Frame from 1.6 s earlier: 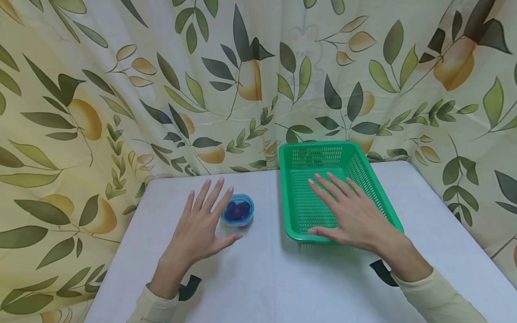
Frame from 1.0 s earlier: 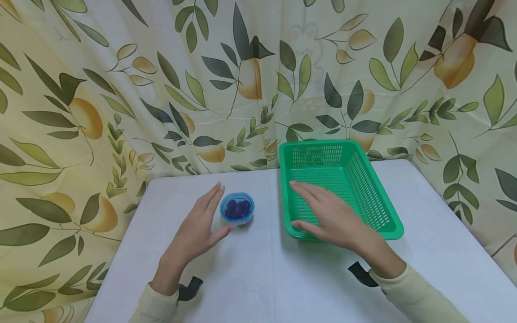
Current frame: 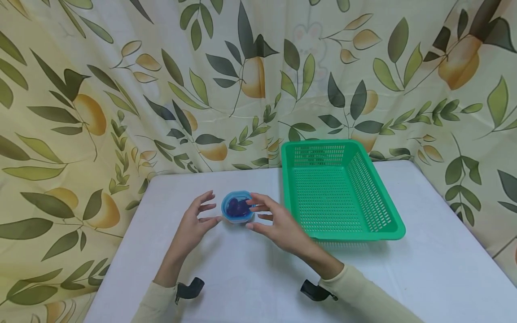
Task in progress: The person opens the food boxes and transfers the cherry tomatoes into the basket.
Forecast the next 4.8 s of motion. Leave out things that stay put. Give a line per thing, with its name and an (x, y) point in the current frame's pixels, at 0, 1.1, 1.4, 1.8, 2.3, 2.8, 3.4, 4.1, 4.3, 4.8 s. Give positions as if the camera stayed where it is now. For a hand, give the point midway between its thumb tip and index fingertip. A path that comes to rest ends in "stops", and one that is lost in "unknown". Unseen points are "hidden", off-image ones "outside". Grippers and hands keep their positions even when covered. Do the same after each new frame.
blue plastic lid: (238, 205) (239, 206) (239, 206) (238, 206) (238, 206) (238, 203) (235, 197) (234, 187) (233, 184) (232, 178)
left hand: (227, 204) (232, 207) (234, 208) (238, 210) (238, 209) (238, 206) (235, 200) (231, 189) (230, 188) (228, 182)
right hand: (256, 209) (257, 207) (257, 206) (258, 208) (257, 207) (255, 204) (256, 199) (257, 189) (256, 186) (256, 181)

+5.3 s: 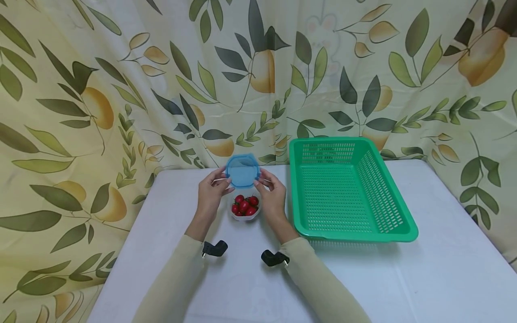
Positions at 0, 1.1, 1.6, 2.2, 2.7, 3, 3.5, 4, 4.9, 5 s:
blue plastic lid: (242, 170) (246, 173) (249, 176) (249, 180) stops
left hand: (238, 173) (239, 171) (236, 170) (231, 174) (233, 187) (234, 195) (238, 201) stops
right hand: (267, 175) (276, 172) (277, 174) (273, 175) (252, 183) (246, 183) (244, 180) (251, 183) (256, 197) (254, 199)

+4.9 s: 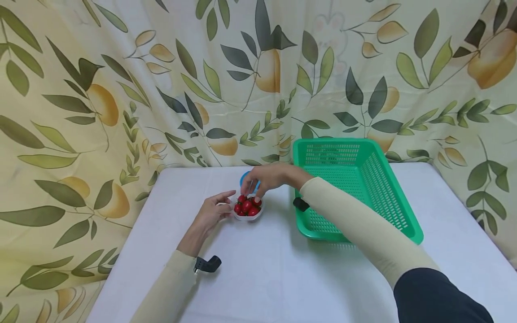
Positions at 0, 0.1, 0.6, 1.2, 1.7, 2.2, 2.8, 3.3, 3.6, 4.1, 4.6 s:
red cherry tomato: hidden hidden (246, 206) (244, 206) (243, 206) (242, 207) (244, 201) (250, 196) (259, 195) (282, 190) (307, 181)
right hand: (259, 197) (257, 199) (255, 202) (252, 203) (252, 203) (251, 206) (254, 201) (259, 197) (268, 196) (291, 190) (315, 183)

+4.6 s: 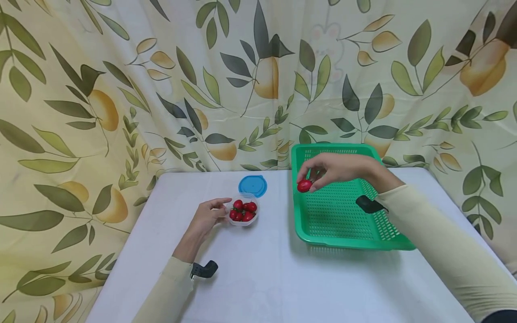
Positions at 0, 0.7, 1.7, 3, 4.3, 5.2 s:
red cherry tomato: (305, 186) (327, 182) (330, 192) stops
right hand: (313, 188) (336, 184) (350, 181) (323, 179) (278, 191) (260, 205)

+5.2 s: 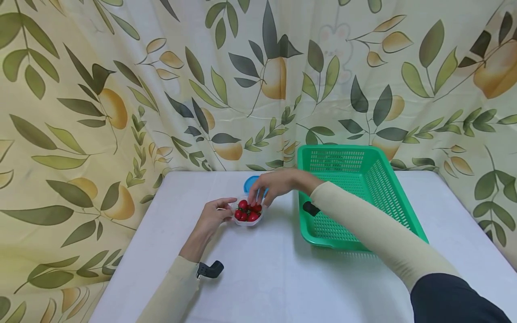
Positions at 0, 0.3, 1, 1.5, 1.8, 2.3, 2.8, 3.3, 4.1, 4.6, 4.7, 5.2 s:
red cherry tomato: hidden hidden hidden hidden hidden hidden (248, 214) (247, 209) (255, 202) (262, 199) (265, 198) (281, 196)
right hand: (265, 206) (262, 210) (259, 214) (261, 218) (261, 218) (260, 219) (257, 216) (255, 212) (261, 204) (268, 203) (271, 201) (287, 199)

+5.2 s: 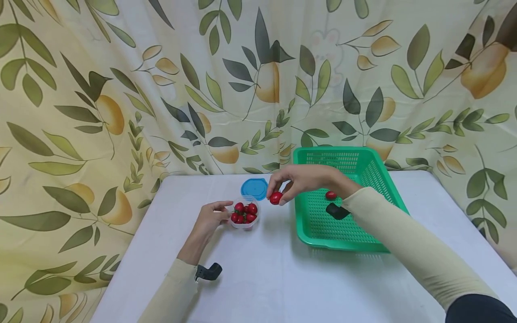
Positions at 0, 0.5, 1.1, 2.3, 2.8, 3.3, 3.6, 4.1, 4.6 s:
red cherry tomato: (276, 197) (295, 196) (315, 193) (335, 187) (338, 187) (331, 230) stops
right hand: (283, 201) (301, 199) (321, 195) (344, 189) (346, 189) (347, 188) (345, 188) (327, 188) (300, 191)

